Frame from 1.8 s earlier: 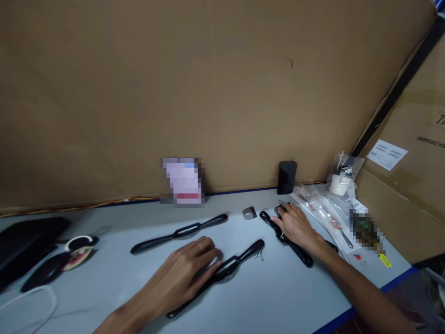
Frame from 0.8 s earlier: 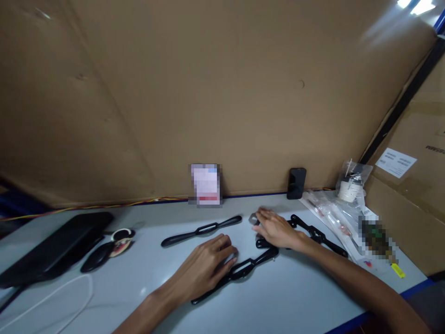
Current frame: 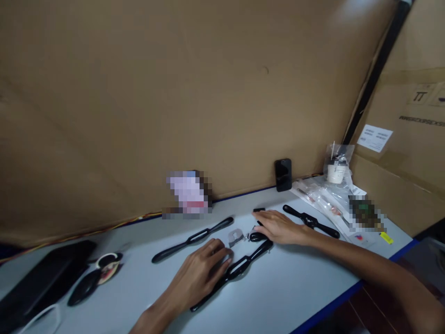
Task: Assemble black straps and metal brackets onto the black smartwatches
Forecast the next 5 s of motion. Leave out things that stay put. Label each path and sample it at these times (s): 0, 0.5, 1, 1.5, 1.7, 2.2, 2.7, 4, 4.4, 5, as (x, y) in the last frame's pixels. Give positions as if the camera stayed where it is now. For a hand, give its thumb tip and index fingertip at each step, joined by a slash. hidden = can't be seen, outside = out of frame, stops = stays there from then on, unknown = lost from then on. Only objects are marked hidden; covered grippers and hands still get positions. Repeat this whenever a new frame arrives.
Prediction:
black two-handled spokeshave body: (238, 267) (238, 267) (238, 267) (238, 267) (239, 265) (239, 267) (241, 265) (246, 267) stops
assembled black spokeshave: (278, 237) (305, 242) (289, 213) stops
slotted silver metal blade: hidden (256, 233) (256, 233) (255, 233) (256, 233) (256, 233) (264, 229) stops
small black cap plate: (259, 212) (247, 225) stops
left hand: (230, 257)/(233, 259) (229, 256)/(233, 257) (229, 255)/(232, 258) (225, 255)/(221, 262) (233, 268)/(220, 270) (237, 272)/(225, 270) (242, 271)/(233, 271) (248, 272)/(238, 273) (248, 272)/(237, 274) (248, 280)/(240, 275)
right hand: (254, 232)/(250, 222) (307, 259)/(298, 236) (283, 219)/(284, 208) (254, 235)/(248, 230) (264, 231)/(257, 225) (256, 236)/(260, 227) (265, 233)/(264, 226) (261, 242)/(260, 214) (262, 240)/(262, 215) (270, 231)/(267, 226)

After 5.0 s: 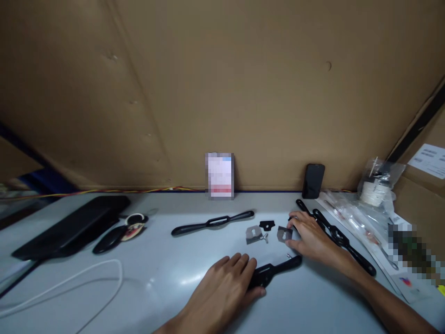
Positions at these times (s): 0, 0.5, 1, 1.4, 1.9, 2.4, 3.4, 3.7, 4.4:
black two-handled spokeshave body: (262, 275) (260, 270) (267, 279) stops
slotted silver metal blade: (284, 234) (283, 236) (269, 264) (270, 283) stops
small black cap plate: (292, 224) (292, 224) (292, 224) (292, 224) (292, 224) (293, 223) (288, 223) (282, 226) (267, 250)
left hand: (260, 289)/(252, 280) (255, 279)/(249, 279) (254, 286)/(257, 281) (257, 290)/(259, 281) (259, 291)/(266, 274) (258, 292)/(264, 277) (262, 292)/(263, 280) (263, 286)/(262, 280) (259, 290)/(264, 280)
right hand: (290, 239)/(288, 232) (291, 238)/(286, 236) (273, 259)/(268, 260) (275, 264)/(265, 271) (301, 215)/(295, 211) (288, 228)/(294, 223) (296, 228)/(295, 218) (291, 226)/(290, 218) (279, 257)/(276, 247)

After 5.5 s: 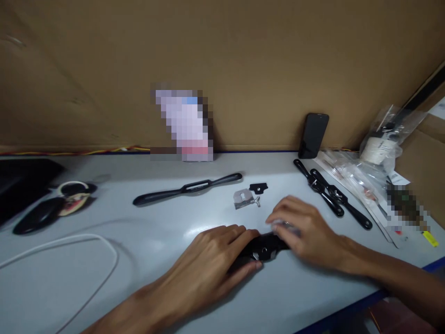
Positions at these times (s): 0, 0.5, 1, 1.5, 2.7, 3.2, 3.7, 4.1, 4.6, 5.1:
small black cap plate: (264, 247) (264, 248) (265, 247) (264, 247) (260, 248) (258, 251) (257, 252) (256, 251) (256, 252) (261, 256)
silver thumb screw: (288, 222) (288, 222) (288, 222) (292, 219) (262, 249) (258, 257) hidden hidden hidden (263, 258)
left hand: (256, 257)/(257, 241) (251, 257)/(258, 242) (252, 255)/(260, 240) (250, 255)/(263, 229) (256, 257)/(256, 246) (253, 261)/(259, 245) (252, 269)/(260, 245) (255, 264)/(259, 244) (254, 262)/(254, 252) (254, 263)/(258, 246)
right hand: (276, 219)/(268, 224) (293, 199)/(280, 185) (285, 217)/(283, 200) (294, 222)/(290, 222) (263, 243)/(260, 252) (263, 250)/(258, 261) (262, 256)/(259, 267) (266, 257)/(261, 269) (263, 252)/(259, 262) (264, 268)/(251, 266)

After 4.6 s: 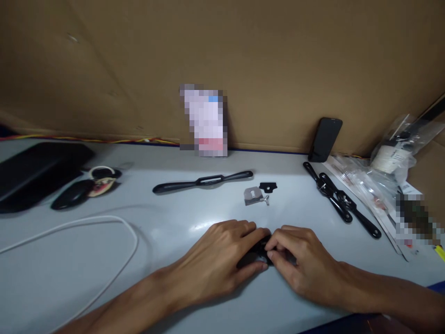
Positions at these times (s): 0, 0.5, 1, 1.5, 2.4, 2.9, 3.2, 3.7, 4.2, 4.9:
left hand: (260, 259)/(262, 250) (260, 261)/(265, 244) (259, 260)/(265, 243) (261, 260)/(265, 244) (261, 258)/(267, 241) (260, 260)/(266, 244) (261, 260)/(268, 241) (263, 262)/(266, 245) stops
right hand: (271, 250)/(267, 259) (272, 265)/(259, 262) (268, 253)/(271, 262) (274, 263)/(270, 250) (268, 256)/(276, 265) (271, 264)/(273, 258) (268, 262)/(285, 268) (277, 255)/(262, 255) (270, 253)/(277, 257) (272, 263)/(275, 259)

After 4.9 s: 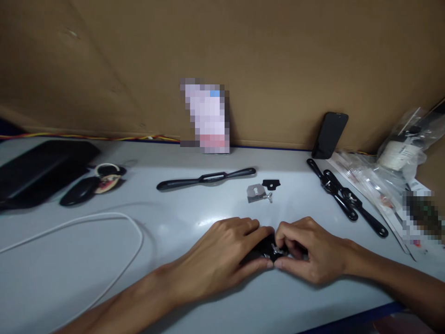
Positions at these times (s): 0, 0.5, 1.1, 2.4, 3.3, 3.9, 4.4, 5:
right hand: (276, 261)/(279, 257) (269, 260)/(295, 262) (267, 261)/(289, 260) (275, 256)/(269, 253) (277, 254)/(267, 252) (274, 251)/(296, 257) (279, 251)/(266, 253) (278, 247)/(276, 253)

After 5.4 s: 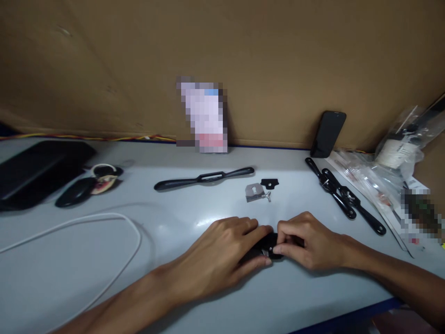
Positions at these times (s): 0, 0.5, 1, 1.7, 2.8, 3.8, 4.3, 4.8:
right hand: (273, 251)/(281, 255) (284, 243)/(265, 258) (285, 242)/(262, 260) (279, 247)/(263, 255) (271, 256)/(278, 254) (272, 252)/(285, 262) (271, 254)/(276, 251) (268, 254)/(277, 254)

